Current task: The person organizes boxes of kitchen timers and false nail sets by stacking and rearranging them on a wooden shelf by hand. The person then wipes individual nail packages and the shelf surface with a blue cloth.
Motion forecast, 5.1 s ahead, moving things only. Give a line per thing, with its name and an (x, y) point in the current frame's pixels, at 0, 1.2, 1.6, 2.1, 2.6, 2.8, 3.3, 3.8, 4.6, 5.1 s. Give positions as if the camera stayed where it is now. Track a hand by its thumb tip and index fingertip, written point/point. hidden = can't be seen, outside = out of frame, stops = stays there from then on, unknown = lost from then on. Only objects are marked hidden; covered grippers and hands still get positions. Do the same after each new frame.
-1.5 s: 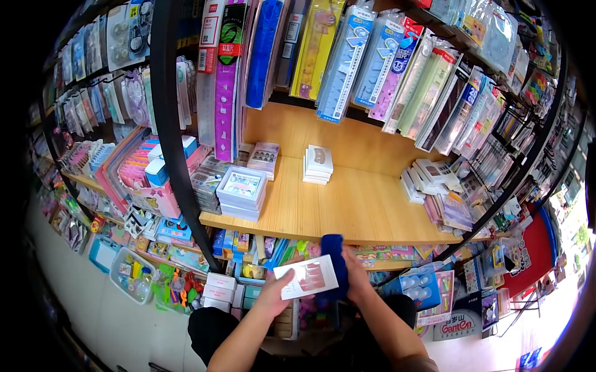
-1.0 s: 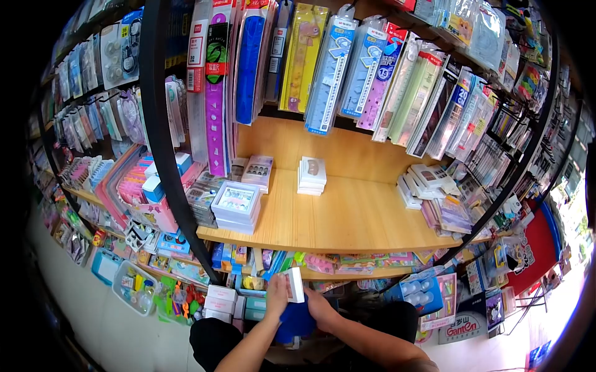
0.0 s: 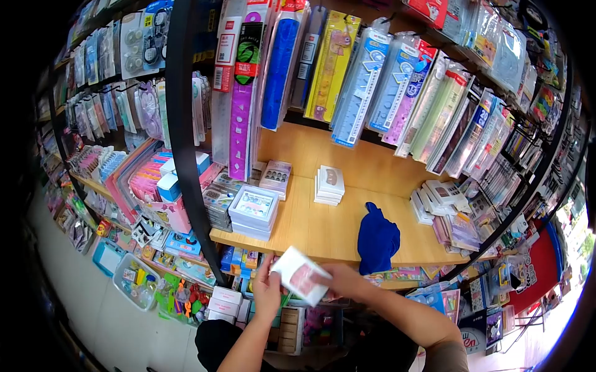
blue cloth: (378, 240) (378, 240) (378, 240) (378, 240) (378, 240) (378, 240) (378, 240) (374, 238) (318, 256) (318, 302)
white box of pink false nails: (303, 276) (297, 185) stops
white box of dark mauve false nails: (441, 192) (441, 192) (441, 192) (441, 190) (435, 189) (396, 211) (287, 277) (288, 281) (297, 301) (286, 288)
left hand: (277, 270)/(275, 256) (279, 270)/(288, 266) (288, 273)/(296, 273) (308, 280)/(310, 282) (312, 280)/(315, 280) (316, 278)/(323, 273) (247, 272)/(293, 255) (247, 271)/(299, 259) (270, 271)/(306, 268) (247, 272)/(291, 261)
right hand: (311, 279)/(313, 280) (293, 199)/(298, 198) (383, 195)/(382, 195) (437, 203)/(451, 200) (430, 204)/(447, 197) (396, 240)/(420, 221) (345, 274)/(362, 250) (379, 243)/(384, 240) (287, 263)/(292, 254) (311, 279)/(316, 267)

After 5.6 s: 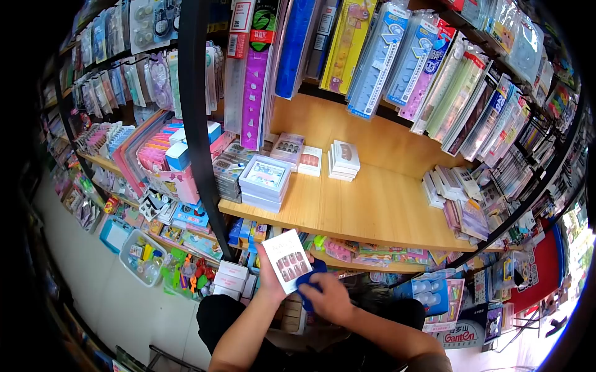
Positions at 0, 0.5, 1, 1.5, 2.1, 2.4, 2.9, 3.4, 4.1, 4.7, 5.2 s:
blue cloth: (310, 284) (312, 290) (334, 277) (321, 264) (320, 321) (379, 224) (379, 215) stops
white box of dark mauve false nails: (288, 261) (294, 263) (308, 276) (308, 275) (292, 261) (290, 259) (294, 248) (323, 181) (314, 160) (307, 155) (307, 155)
left hand: (251, 243)/(295, 233) (258, 246)/(304, 237) (306, 281)/(322, 259) (286, 250)/(304, 252) (268, 242)/(285, 244) (268, 243)/(285, 241) (264, 241)/(280, 240) (275, 242)/(286, 247) (288, 246)/(292, 250) (291, 248)/(294, 251) (299, 251)/(302, 254)
right hand: (310, 297)/(302, 287) (315, 287)/(309, 278) (318, 268)/(316, 259) (319, 255)/(318, 243) (320, 293)/(316, 287) (415, 166)/(413, 166) (311, 253)/(313, 257) (342, 177)/(337, 189) (321, 170)/(326, 173) (310, 167)/(318, 169) (424, 175)/(429, 177)

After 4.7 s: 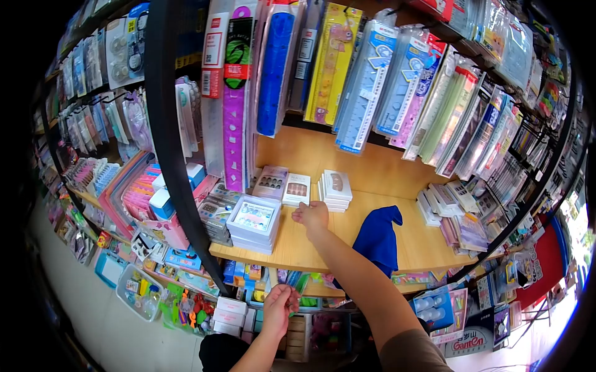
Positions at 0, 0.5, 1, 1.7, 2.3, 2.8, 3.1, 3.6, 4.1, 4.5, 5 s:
blue cloth: (377, 241) (377, 241) (377, 241) (377, 241) (367, 257) (357, 291) (279, 318) (306, 328) (304, 316) (300, 334) (307, 337)
lavender box of false nails: (442, 196) (442, 196) (446, 195) (360, 272) (275, 303) (286, 300) (285, 299) (292, 313) (293, 311) (280, 303) (286, 304)
left hand: (287, 288)/(291, 291) (296, 290)/(299, 292) (306, 291)/(308, 295) (316, 302)/(331, 282) (226, 290)/(286, 276) (241, 284)/(287, 273) (254, 288)/(288, 277) (268, 293)/(296, 286) (265, 289)/(298, 281) (247, 286)/(280, 273) (250, 287)/(285, 275)
right hand: (300, 202)/(309, 202) (419, 198)/(424, 199) (440, 202)/(458, 204) (366, 298)/(395, 271) (373, 269)/(386, 250) (352, 317)/(346, 311) (284, 341)/(269, 318) (298, 289)/(300, 273) (305, 298)/(307, 279) (312, 334)/(309, 317) (322, 328)/(306, 318)

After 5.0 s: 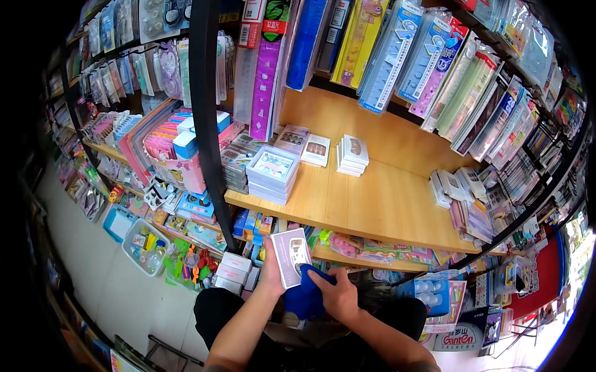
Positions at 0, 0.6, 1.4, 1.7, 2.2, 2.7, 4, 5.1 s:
blue cloth: (308, 294) (307, 305) (315, 276) (332, 287) (326, 263) (320, 300) (408, 206) (384, 211)
lavender box of false nails: (292, 258) (302, 263) (318, 276) (324, 281) (315, 278) (310, 276) (302, 258) (320, 225)
left hand: (260, 235)/(296, 228) (283, 240)/(302, 241) (326, 274)/(327, 260) (327, 280)/(330, 264) (315, 261)/(309, 246) (312, 260)/(316, 255) (280, 239)/(297, 240) (284, 238)/(308, 238)
right hand: (325, 286)/(311, 272) (323, 279)/(320, 264) (318, 274)/(317, 267) (344, 259)/(343, 255) (325, 269)/(319, 255) (311, 282)/(306, 280) (457, 169)/(441, 159) (338, 237)/(350, 215)

